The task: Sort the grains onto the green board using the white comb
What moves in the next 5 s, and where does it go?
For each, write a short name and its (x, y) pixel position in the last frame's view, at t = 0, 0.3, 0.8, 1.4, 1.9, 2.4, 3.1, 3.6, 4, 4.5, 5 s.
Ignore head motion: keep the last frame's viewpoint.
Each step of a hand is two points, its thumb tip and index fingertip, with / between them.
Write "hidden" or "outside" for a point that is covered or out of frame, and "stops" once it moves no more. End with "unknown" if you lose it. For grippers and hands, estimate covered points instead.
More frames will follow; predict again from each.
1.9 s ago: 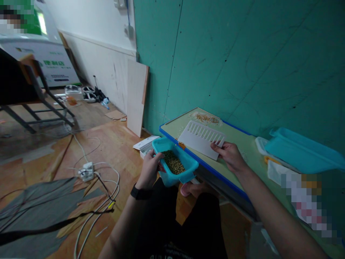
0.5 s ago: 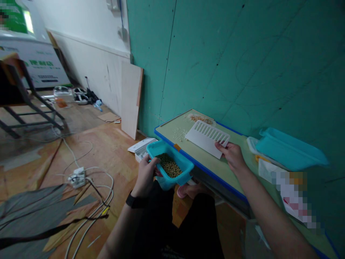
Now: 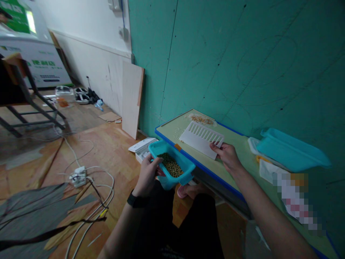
white slotted comb: (202, 139) (199, 141) (196, 144) (162, 127) (183, 126) (188, 134) (195, 146) (234, 136) (229, 132) (229, 139) (219, 141)
left hand: (164, 159)/(161, 158) (164, 158)/(160, 159) (164, 158)/(159, 159) (165, 164)/(161, 164) (165, 166)/(160, 165) (166, 167)/(160, 166) (165, 167)/(162, 166) (166, 167)/(161, 167) (166, 168)/(162, 166) (166, 168)/(161, 167) (164, 171)/(159, 171)
right hand: (209, 144)/(209, 145) (207, 147)/(207, 147) (203, 148)/(204, 151) (170, 142)/(167, 137) (180, 134)/(178, 136) unknown

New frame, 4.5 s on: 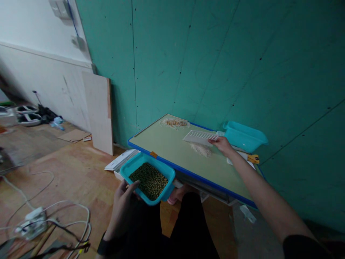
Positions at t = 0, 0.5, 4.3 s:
white slotted comb: (200, 137) (191, 141) (197, 123)
right hand: (207, 139)/(208, 139) (194, 146)/(195, 147) (199, 123)/(200, 122)

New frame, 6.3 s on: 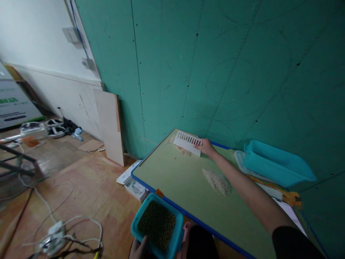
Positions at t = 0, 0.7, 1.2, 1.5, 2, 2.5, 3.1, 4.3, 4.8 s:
white slotted comb: (188, 142) (184, 144) (179, 148) (193, 148) (199, 163) (187, 155) (179, 145) (174, 140) (173, 146)
right hand: (193, 146)/(193, 144) (189, 148)/(191, 153) (185, 153)/(187, 157) (196, 154)/(198, 160) (201, 169)/(201, 176) (191, 161)/(192, 166) (184, 150)/(185, 153) (179, 141)/(180, 141) (178, 148)/(179, 147)

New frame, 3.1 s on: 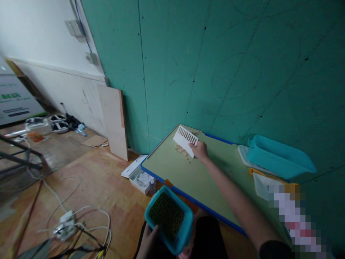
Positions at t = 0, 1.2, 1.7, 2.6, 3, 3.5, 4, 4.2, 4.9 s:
teal plastic container of beans: (169, 218) (168, 216) (169, 217) (169, 219) (167, 219) (166, 214) (167, 210) (166, 209) (169, 210)
white slotted comb: (185, 140) (180, 134) (180, 140) (189, 148) (188, 154) (198, 166) (191, 168) (190, 177) (202, 153)
left hand: (160, 221)/(156, 216) (160, 221)/(157, 212) (159, 223)/(157, 215) (160, 223)/(158, 218) (158, 222)/(158, 220) (156, 214)/(157, 214) (157, 207)/(157, 212) (157, 205)/(155, 212) (158, 205)/(158, 209)
right hand: (190, 144)/(190, 147) (184, 136)/(185, 135) (185, 142)/(185, 141) (195, 152)/(198, 158) (194, 156)/(196, 162) (206, 172)/(205, 174) (200, 174)/(198, 174) (199, 183)/(195, 182) (209, 157)/(211, 163)

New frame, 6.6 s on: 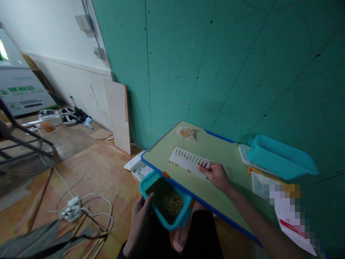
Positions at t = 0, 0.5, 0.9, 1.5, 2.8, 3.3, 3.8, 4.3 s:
white slotted comb: (190, 161) (207, 179) (192, 190) (173, 182) (193, 157) (192, 157) (188, 160) (186, 160)
right hand: (198, 166)/(196, 167) (217, 191)/(214, 191) (203, 200)/(195, 194) (188, 186)/(180, 183) (201, 161)/(201, 166) (200, 162)/(199, 164) (197, 165)/(195, 166) (194, 165)/(192, 165)

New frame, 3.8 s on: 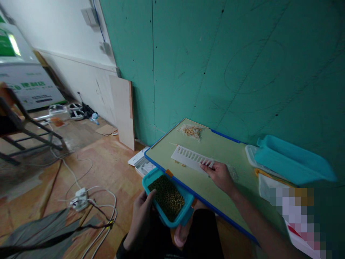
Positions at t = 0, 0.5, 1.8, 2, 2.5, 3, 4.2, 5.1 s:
teal plastic container of beans: (168, 197) (169, 197) (178, 205) (165, 196) (162, 193) (162, 193) (162, 194) (160, 192)
white slotted comb: (192, 159) (190, 159) (208, 191) (186, 167) (187, 161) (187, 145) (182, 151) (180, 166)
left hand: (158, 190)/(158, 192) (158, 189)/(158, 192) (164, 193)/(165, 193) (156, 190)/(155, 193) (152, 186)/(150, 190) (151, 187)/(150, 190) (151, 185)/(150, 191) (150, 184)/(148, 189)
right hand: (201, 164)/(199, 165) (199, 165)/(196, 164) (212, 210)/(208, 206) (195, 178)/(192, 177) (196, 168)/(194, 167) (194, 149)/(195, 152) (190, 155)/(189, 156) (188, 173)/(186, 173)

